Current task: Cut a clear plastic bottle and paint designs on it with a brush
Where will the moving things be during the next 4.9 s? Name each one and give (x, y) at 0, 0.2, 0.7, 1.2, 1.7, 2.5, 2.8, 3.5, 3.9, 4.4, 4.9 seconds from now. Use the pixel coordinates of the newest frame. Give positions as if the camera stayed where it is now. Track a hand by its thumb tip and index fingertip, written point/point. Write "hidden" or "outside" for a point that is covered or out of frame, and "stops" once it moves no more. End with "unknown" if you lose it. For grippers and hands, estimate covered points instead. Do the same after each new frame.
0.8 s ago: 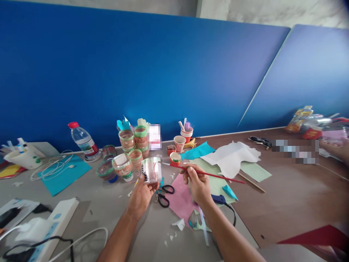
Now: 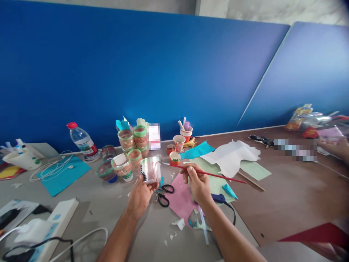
cut clear plastic bottle section: (151, 170) (150, 169) (148, 169) (148, 169) (156, 176) (169, 186) (164, 179) (154, 175) (152, 174) stops
long red paintbrush: (204, 173) (203, 173) (201, 173) (199, 171) (201, 178) (199, 180) (203, 180) (206, 182) (205, 183) (203, 176) (203, 171)
left hand: (144, 174)/(150, 174) (143, 173)/(151, 174) (140, 173)/(150, 176) (139, 173)/(149, 175) (147, 178)/(161, 180) (161, 188)/(171, 184) (158, 182)/(163, 180) (153, 178)/(152, 171) (151, 177)/(150, 170) (148, 177)/(151, 170) (145, 176)/(150, 168)
right hand: (189, 167)/(183, 168) (188, 169)/(182, 171) (188, 168)/(183, 172) (189, 166)/(184, 172) (188, 166)/(182, 160) (179, 171)/(176, 168) (187, 167)/(182, 164) (185, 173)/(178, 177) (185, 174)/(177, 179) (187, 170)/(181, 176) (190, 168)/(187, 178)

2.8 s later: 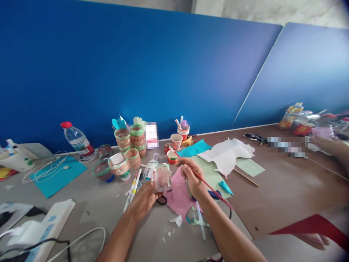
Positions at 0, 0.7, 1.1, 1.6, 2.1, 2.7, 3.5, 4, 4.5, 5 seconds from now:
cut clear plastic bottle section: (161, 178) (152, 174) (150, 172) (151, 172) (149, 171) (150, 172) (151, 173) (151, 174) (150, 173) (157, 182)
long red paintbrush: (200, 178) (203, 179) (202, 180) (200, 174) (200, 168) (198, 168) (200, 167) (201, 168) (202, 166) (190, 176)
left hand: (155, 181)/(161, 179) (150, 177)/(150, 169) (149, 176)/(148, 168) (146, 175)/(148, 169) (143, 175)/(148, 167) (143, 176)/(148, 170) (142, 177)/(147, 169) (143, 177)/(148, 168) (142, 176)/(147, 168) (146, 183)/(159, 177)
right hand: (184, 165)/(179, 161) (182, 171)/(175, 175) (182, 172)/(175, 176) (184, 168)/(179, 174) (187, 166)/(184, 175) (187, 163)/(184, 171) (189, 162)/(185, 169) (189, 164)/(185, 172) (191, 162)/(187, 170) (177, 170)/(173, 160)

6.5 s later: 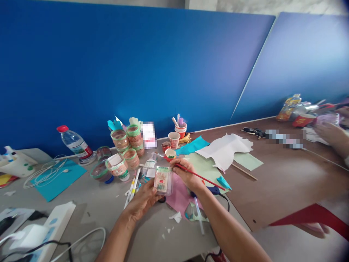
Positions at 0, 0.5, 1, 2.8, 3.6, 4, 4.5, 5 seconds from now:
cut clear plastic bottle section: (163, 180) (153, 171) (149, 169) hidden (150, 171) (149, 170) stops
long red paintbrush: (191, 172) (201, 165) (198, 166) (196, 164) (198, 161) stops
left hand: (157, 187)/(164, 179) (150, 179)/(154, 172) (147, 176)/(148, 168) unknown
right hand: (172, 169)/(171, 164) (186, 160)/(180, 159) (183, 163)/(177, 168) (184, 162)/(180, 171) (188, 158)/(183, 165) stops

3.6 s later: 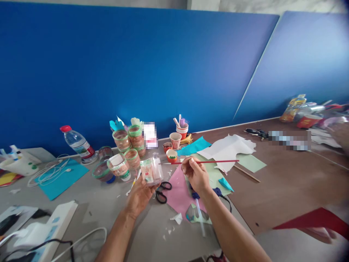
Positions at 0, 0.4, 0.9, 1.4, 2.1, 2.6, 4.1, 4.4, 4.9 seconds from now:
left hand: (145, 179)/(150, 170) (143, 179)/(147, 168) (140, 179)/(147, 170) (137, 179)/(147, 171) (137, 180)/(150, 173) (139, 179)/(151, 174) (146, 180)/(154, 173) (143, 180)/(153, 174) (147, 178)/(153, 172)
right hand: (190, 159)/(185, 166) (189, 160)/(184, 168) (190, 159)/(185, 166) (190, 159)/(185, 167) (189, 158)/(184, 165) (191, 159)/(184, 164) (187, 163)/(182, 168) (188, 163)/(183, 167) (185, 165)/(180, 170)

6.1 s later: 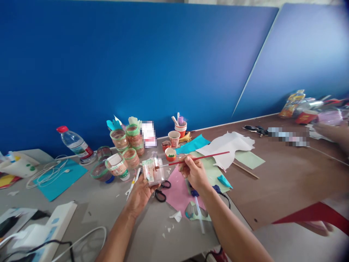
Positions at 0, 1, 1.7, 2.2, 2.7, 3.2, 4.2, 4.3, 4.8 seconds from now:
cut clear plastic bottle section: (153, 171) (153, 171) (152, 171) (151, 169) (150, 169) (151, 169) (159, 178) (160, 179) (164, 177)
long red paintbrush: (193, 159) (193, 160) (196, 161) (198, 162) (200, 164) (199, 164) (191, 172) (191, 173) (195, 171)
left hand: (148, 178)/(151, 170) (149, 177)/(152, 170) (148, 177)/(150, 170) (148, 177)/(149, 170) (147, 176)/(148, 169) (149, 177)/(149, 170) (148, 182)/(158, 175) (149, 182)/(160, 177) (152, 179)/(162, 176)
right hand: (186, 157)/(180, 162) (185, 158)/(179, 163) (185, 160)/(179, 164) (184, 162)/(179, 167) (185, 162)/(179, 165) (185, 162)/(179, 167) (174, 166)/(169, 160) (173, 168)/(169, 162) (176, 166)/(172, 162)

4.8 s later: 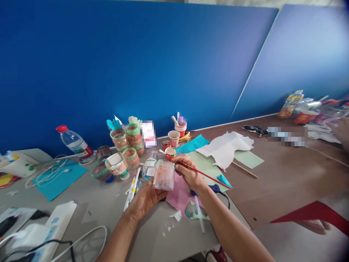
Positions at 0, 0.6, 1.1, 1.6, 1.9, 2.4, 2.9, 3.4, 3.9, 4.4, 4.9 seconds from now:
cut clear plastic bottle section: (164, 176) (165, 174) (164, 175) (150, 168) (148, 167) stops
left hand: (152, 178)/(162, 176) (156, 181)/(159, 174) (161, 183)/(163, 176) (149, 175)/(144, 168) (148, 174)/(141, 168) (148, 174)/(141, 167) (150, 175)/(138, 166) stops
right hand: (176, 166)/(172, 161) (174, 166)/(172, 162) (175, 166)/(171, 159) (181, 167)/(172, 170) (176, 172)/(169, 175) (176, 171)/(169, 176) (175, 172)/(169, 178) (177, 170)/(171, 177) (178, 168)/(173, 174) stops

